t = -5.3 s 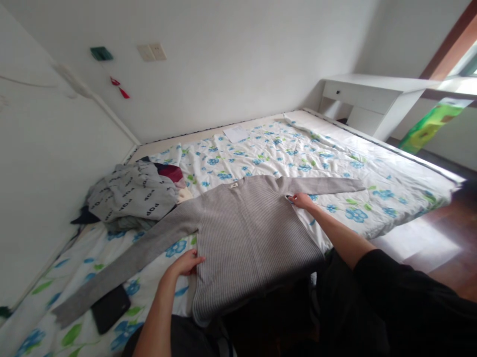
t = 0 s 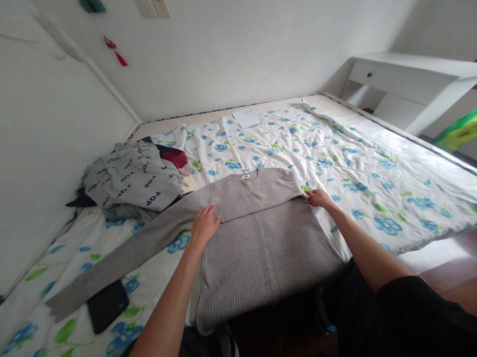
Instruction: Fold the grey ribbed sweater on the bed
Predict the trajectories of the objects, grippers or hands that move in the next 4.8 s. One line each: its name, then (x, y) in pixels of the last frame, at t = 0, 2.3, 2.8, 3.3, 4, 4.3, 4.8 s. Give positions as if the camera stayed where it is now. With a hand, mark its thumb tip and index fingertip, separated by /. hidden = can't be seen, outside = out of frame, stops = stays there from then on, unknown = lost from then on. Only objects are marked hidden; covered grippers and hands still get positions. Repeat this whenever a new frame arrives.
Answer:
left hand: (218, 216)/(217, 207) (226, 224)/(219, 211) (227, 224)/(219, 211) (227, 224)/(219, 212) (227, 225)/(220, 211) (226, 228)/(221, 213) (226, 229)/(221, 213)

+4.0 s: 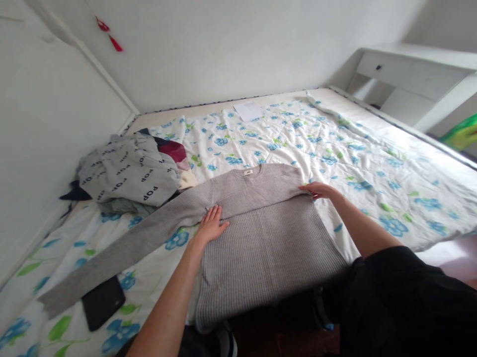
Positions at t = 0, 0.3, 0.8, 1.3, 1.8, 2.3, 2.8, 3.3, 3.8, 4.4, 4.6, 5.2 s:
left hand: (228, 221)/(220, 207) (226, 224)/(221, 209) (226, 225)/(221, 209) (226, 226)/(222, 210) (226, 227)/(224, 211) (222, 221)/(226, 221) (218, 218)/(222, 218) (217, 219)/(220, 221) (216, 220)/(219, 222) (216, 221)/(219, 222) (216, 222)/(218, 222) (155, 240)/(160, 239)
right hand: (297, 187)/(304, 189) (306, 195)/(310, 189) (300, 193)/(304, 197) (307, 193)/(312, 197) (309, 195)/(310, 193) (307, 199)/(300, 197) (312, 194)/(308, 194) (309, 196)/(306, 198) (310, 197)/(311, 196) (310, 197)/(313, 200) stops

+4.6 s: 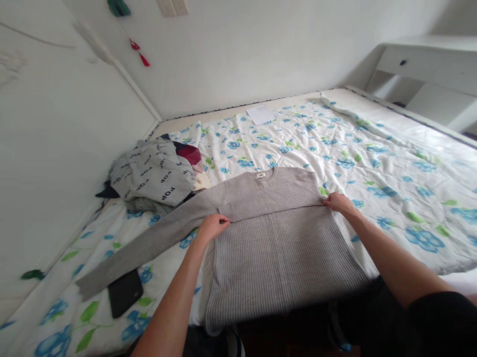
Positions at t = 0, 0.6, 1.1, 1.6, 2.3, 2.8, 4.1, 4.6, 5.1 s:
left hand: (227, 223)/(229, 223) (171, 237)/(176, 236) (116, 210)/(126, 201) (226, 229)/(231, 221) (221, 216)/(224, 213) (222, 210)/(220, 207) (226, 225)/(229, 221) (226, 230)/(225, 232) (221, 207)/(219, 210)
right hand: (324, 202)/(327, 205) (323, 203)/(327, 205) (322, 202)/(325, 204) (325, 203)/(325, 203) (317, 193)/(318, 194) (312, 193)/(314, 185) (311, 193)/(312, 196) (315, 197)/(313, 198) (319, 195)/(321, 192)

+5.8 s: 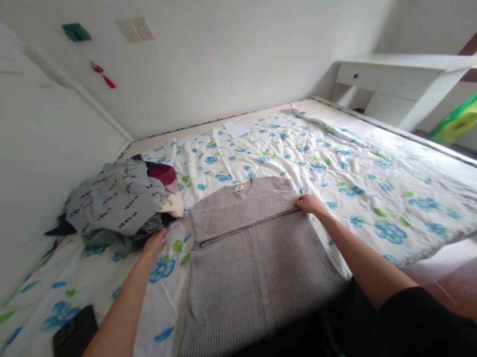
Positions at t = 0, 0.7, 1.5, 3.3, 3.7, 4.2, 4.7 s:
left hand: (164, 229)/(165, 231) (207, 243)/(207, 238) (202, 247)/(203, 245) (194, 213)/(192, 214) (198, 222)/(193, 225) (195, 249)/(189, 245) (203, 261)/(193, 266)
right hand: (295, 203)/(298, 203) (296, 204)/(299, 201) (297, 205)/(301, 199) (287, 210)/(284, 212) stops

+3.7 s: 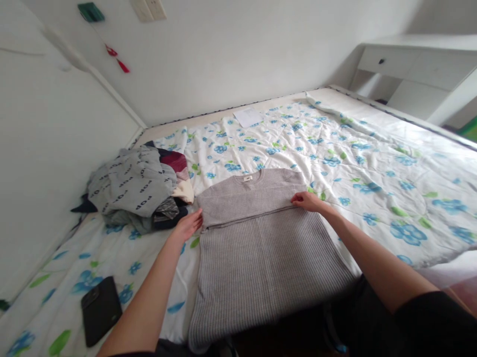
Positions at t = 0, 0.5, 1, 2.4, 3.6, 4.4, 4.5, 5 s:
left hand: (206, 208)/(202, 211) (203, 234)/(197, 230) (211, 246)/(202, 250) (211, 282)/(201, 288) (214, 280)/(200, 290) (202, 253)/(201, 253) (204, 244)/(205, 241) (218, 232)/(222, 227)
right hand: (295, 203)/(292, 204) (295, 204)/(292, 204) (295, 203)/(292, 204) (336, 250)/(344, 245) (333, 249)/(333, 245) (311, 241)/(310, 238) (308, 239)/(308, 236) (300, 231)/(299, 229)

